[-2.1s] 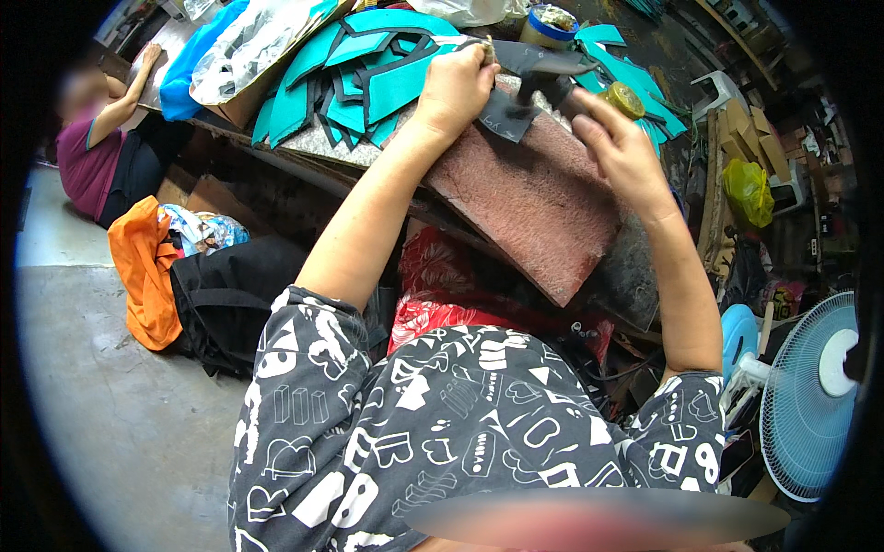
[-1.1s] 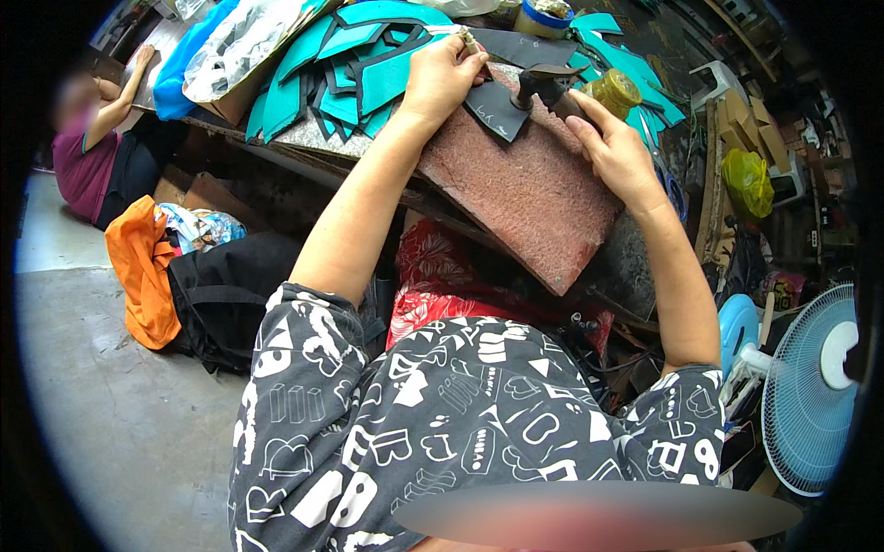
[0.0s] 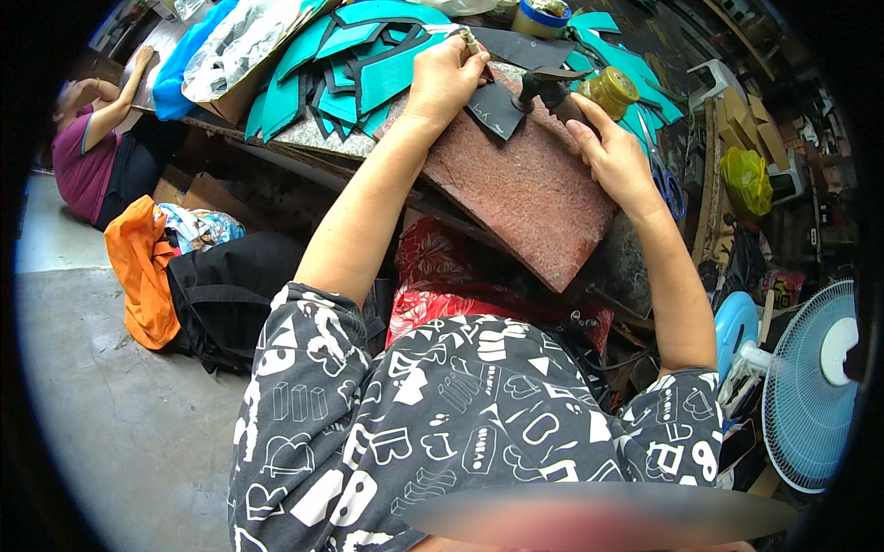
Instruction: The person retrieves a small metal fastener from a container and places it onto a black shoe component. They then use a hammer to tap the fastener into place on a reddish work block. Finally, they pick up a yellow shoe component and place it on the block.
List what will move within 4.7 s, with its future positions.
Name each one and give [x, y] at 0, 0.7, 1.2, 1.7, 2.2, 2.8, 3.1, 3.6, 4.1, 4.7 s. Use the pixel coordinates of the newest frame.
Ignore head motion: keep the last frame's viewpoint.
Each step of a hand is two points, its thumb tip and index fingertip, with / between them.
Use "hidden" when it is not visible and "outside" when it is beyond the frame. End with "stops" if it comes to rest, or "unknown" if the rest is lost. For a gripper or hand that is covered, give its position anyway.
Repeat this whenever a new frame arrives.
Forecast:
hammer: [552, 92] [555, 96] [555, 95] [657, 31] [555, 96] [640, 34] [585, 64] [560, 100] [586, 59] [562, 103]
teal and yellow shoe component with black backing: [497, 106] [495, 106] [495, 107] [501, 102] [499, 107] [503, 107] [487, 45] [498, 104] [480, 44] [500, 109]
small metal fastener: [468, 39] [459, 38] [461, 41] [487, 44] [469, 42] [495, 50] [518, 61] [475, 44] [528, 61] [484, 49]
left hand: [487, 55]/[481, 55] [486, 53]/[482, 55] [482, 52]/[481, 55] [503, 62]/[492, 61] [490, 53]/[486, 53] [507, 67]/[499, 62] [516, 74]/[507, 70] [496, 60]/[493, 63] [522, 76]/[515, 71] [503, 64]/[501, 66]
right hand: [571, 123]/[574, 100] [570, 125]/[574, 98] [571, 125]/[575, 102] [638, 78]/[632, 43] [570, 124]/[575, 96] [640, 76]/[639, 42] [597, 97]/[601, 67] [577, 130]/[582, 104] [633, 81]/[629, 56] [577, 129]/[581, 106]

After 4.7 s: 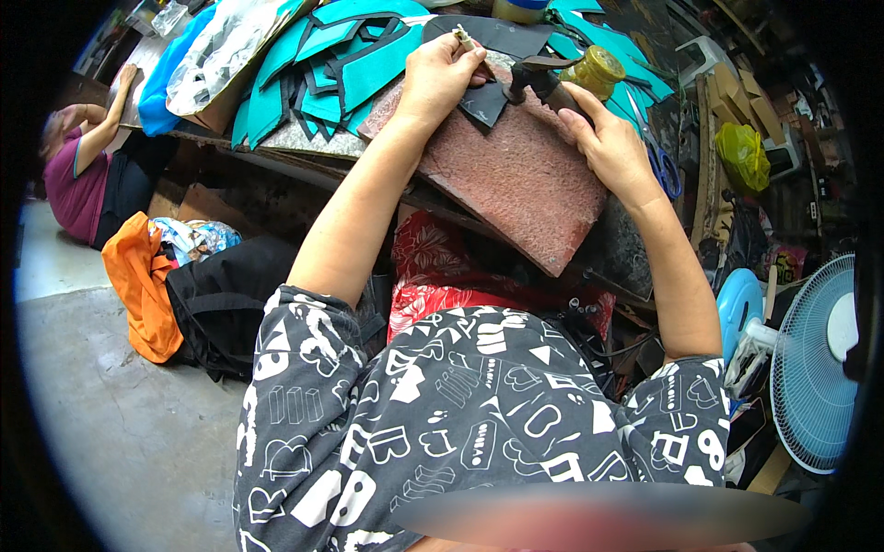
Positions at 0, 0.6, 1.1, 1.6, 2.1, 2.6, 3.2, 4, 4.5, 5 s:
hammer: [546, 86] [553, 73] [490, 53] [504, 59] outside outside [673, 99] [684, 106] stops
teal and yellow shoe component with black backing: [483, 97] [469, 85] [450, 68] [456, 21] [444, 15] [439, 14] [431, 20] stops
small metal fastener: [463, 37] [433, 15] [438, 2] [427, 26] [479, 29] [478, 38] [509, 23] hidden hidden hidden
left hand: [482, 51]/[481, 53] [448, 29]/[447, 28] [454, 16]/[446, 12] [447, 34]/[447, 36] [482, 43]/[469, 41] [481, 42]/[470, 40] [505, 36]/[495, 30] [589, 22]/[582, 1] [618, 50]/[593, 42] [600, 38]/[586, 38]
right hand: [563, 111]/[566, 88] [569, 103]/[567, 86] [533, 89]/[535, 71] [539, 95]/[541, 74] outside [556, 42]/[561, 14] [656, 118]/[664, 92] [579, 95]/[612, 33] [563, 98]/[594, 66] [618, 76]/[593, 64]

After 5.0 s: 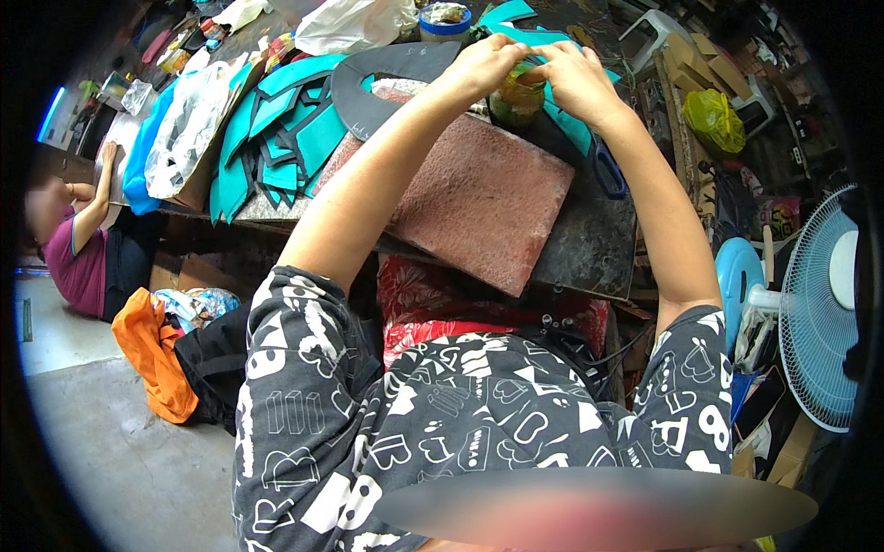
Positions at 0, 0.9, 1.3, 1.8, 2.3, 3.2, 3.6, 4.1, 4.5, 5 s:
teal and yellow shoe component with black backing: [362, 76] [299, 36] [466, 212] [469, 228] [475, 219] [430, 145] [435, 135] [429, 119] [432, 121] [367, 99]
left hand: [525, 46]/[516, 49] [309, 32]/[295, 20] [488, 90]/[494, 71] [500, 111]/[512, 88] [470, 89]/[480, 74] [471, 154]/[465, 125] [468, 133]/[464, 106] [464, 116]/[461, 99] [472, 125]/[463, 96] [383, 132]/[378, 102]
right hand: [555, 78]/[529, 73] [602, 73]/[580, 55] [560, 88]/[514, 60] [545, 100]/[508, 75] [567, 155]/[521, 131] [523, 155]/[510, 74] [548, 157]/[513, 115] [547, 200]/[511, 175] [568, 167]/[526, 130] [554, 52]/[544, 9]

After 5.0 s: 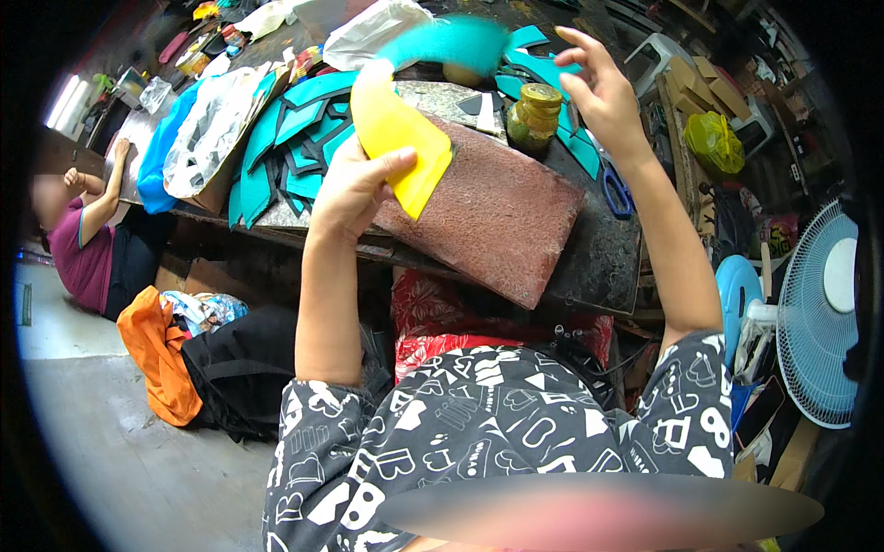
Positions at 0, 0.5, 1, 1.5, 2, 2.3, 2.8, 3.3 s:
teal and yellow shoe component with black backing: [394, 117] [414, 188] stops
yellowish glue jar with lid: [533, 117] [539, 118] [518, 105] [513, 106] [529, 109] stops
left hand: [408, 150]/[403, 121] [427, 135]/[400, 86] [491, 122]/[519, 69] [479, 115]/[510, 66] [476, 107]/[504, 54] [492, 104]/[495, 37] [693, 330]/[710, 335] [730, 424]/[755, 421]
right hand: [565, 80]/[558, 39] [545, 134]/[537, 82] [507, 109]/[516, 86] [506, 113]/[514, 88] [659, 278]/[654, 230] [738, 396]/[742, 382] [792, 358]/[795, 353] [783, 346]/[791, 340]

